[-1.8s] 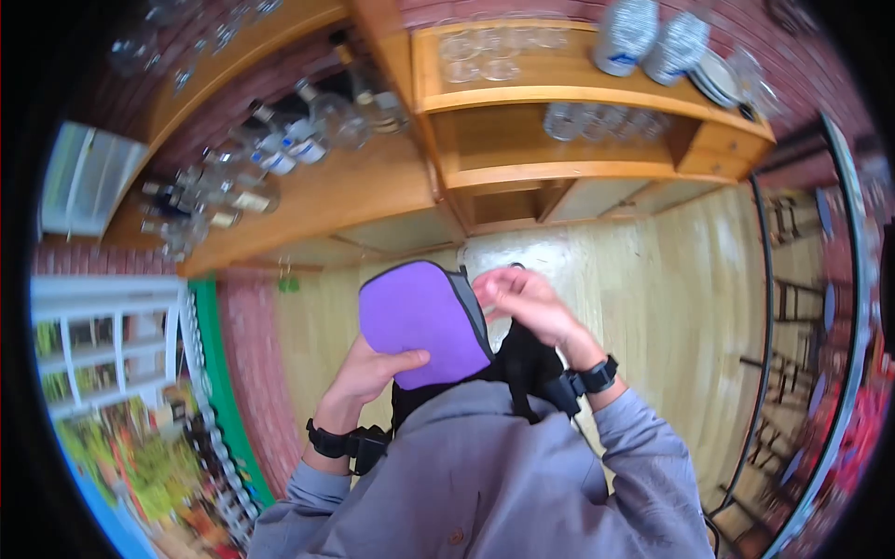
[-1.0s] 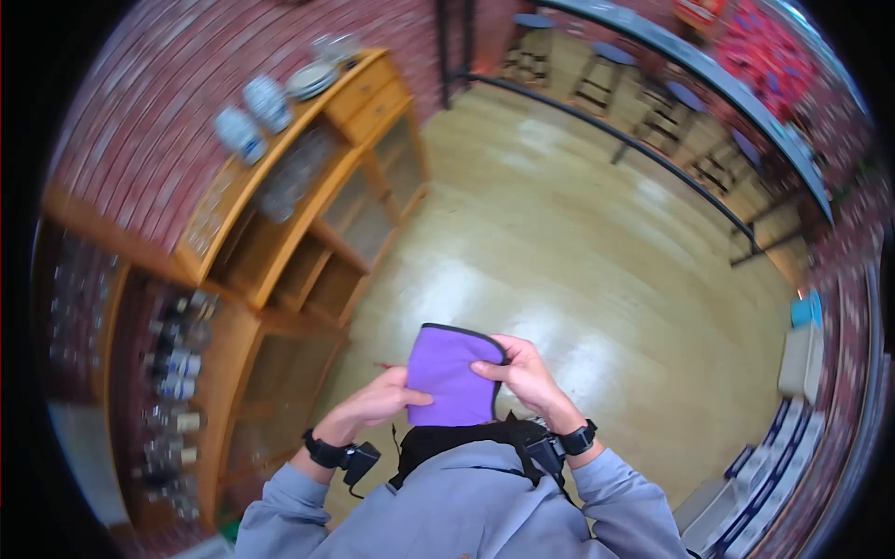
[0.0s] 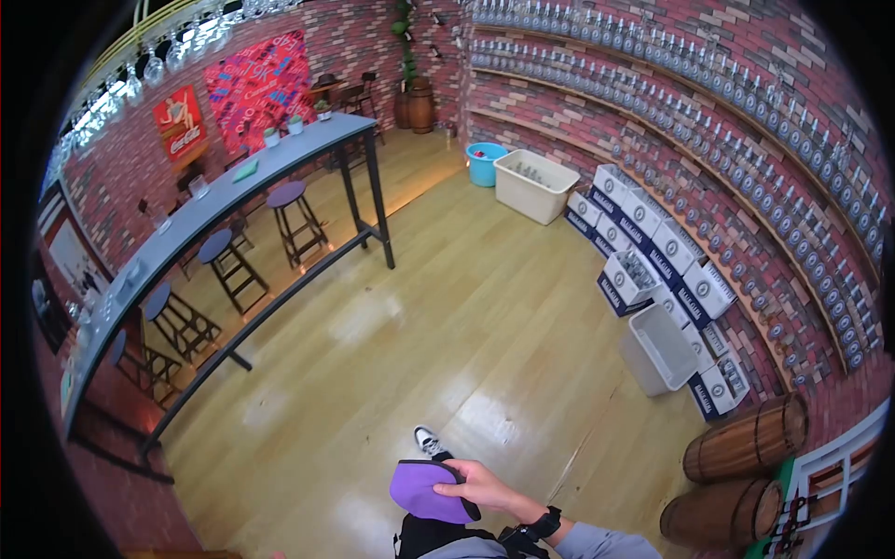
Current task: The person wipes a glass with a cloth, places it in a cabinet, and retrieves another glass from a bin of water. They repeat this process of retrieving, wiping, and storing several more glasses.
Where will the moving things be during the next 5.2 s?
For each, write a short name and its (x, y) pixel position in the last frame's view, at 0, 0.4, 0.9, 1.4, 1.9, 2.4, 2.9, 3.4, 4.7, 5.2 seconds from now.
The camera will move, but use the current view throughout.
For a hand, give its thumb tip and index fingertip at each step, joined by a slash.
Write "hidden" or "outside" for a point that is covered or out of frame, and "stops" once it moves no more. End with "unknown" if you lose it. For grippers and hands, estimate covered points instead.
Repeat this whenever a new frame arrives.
purple cloth with black trim: (428, 491) (429, 294) (445, 236) (448, 166) (449, 125) (438, 115) (440, 104) (454, 93) (425, 96) (442, 92)
left hand: outside/(268, 558) (321, 240)/(322, 230) (427, 222)/(444, 232) (436, 163)/(442, 173) (442, 121)/(447, 126) (431, 112)/(436, 117) (435, 100)/(436, 105) (451, 88)/(450, 94) (422, 93)/(422, 99) (441, 91)/(442, 94)
right hand: (433, 487)/(426, 474) (439, 288)/(438, 280) (454, 228)/(452, 228) (459, 156)/(458, 162) (457, 126)/(455, 132) (445, 114)/(445, 120) (474, 109)/(473, 111) (487, 109)/(487, 111) (467, 105)/(478, 105) (465, 94)/(475, 94)

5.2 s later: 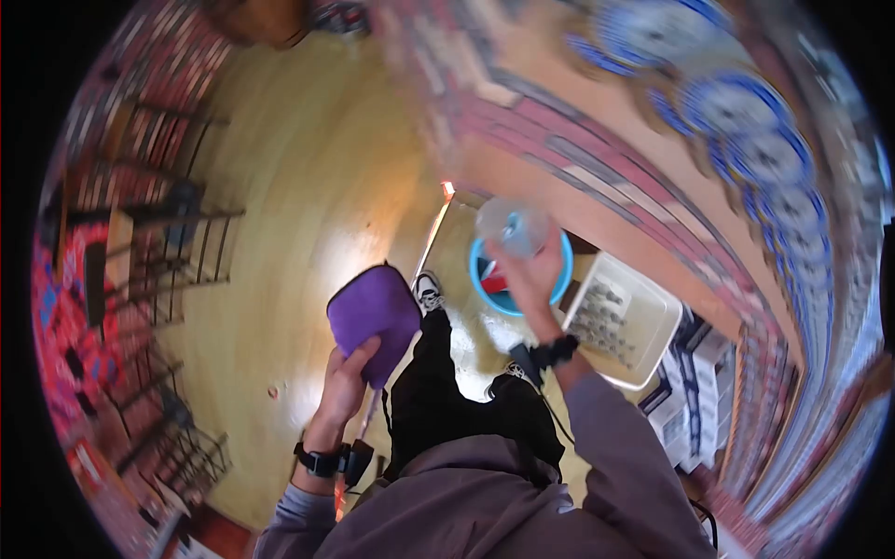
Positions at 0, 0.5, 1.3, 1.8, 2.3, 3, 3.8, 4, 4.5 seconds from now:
purple cloth with black trim: (373, 320) (670, 439) (676, 527) (705, 519) (689, 537) outside outside outside outside
clear drinking glass: (512, 228) (685, 487) (684, 552) (709, 545) (706, 550) outside outside outside outside
left hand: (370, 338)/(379, 327) (654, 464)/(653, 455) (691, 524)/(667, 524) (704, 522)/(697, 520) (696, 534)/(687, 535) outside outside outside outside
right hand: (491, 243)/(537, 215) (651, 480)/(681, 461) (671, 545)/(681, 545) (707, 531)/(699, 542) (700, 541)/(701, 546) outside outside outside outside

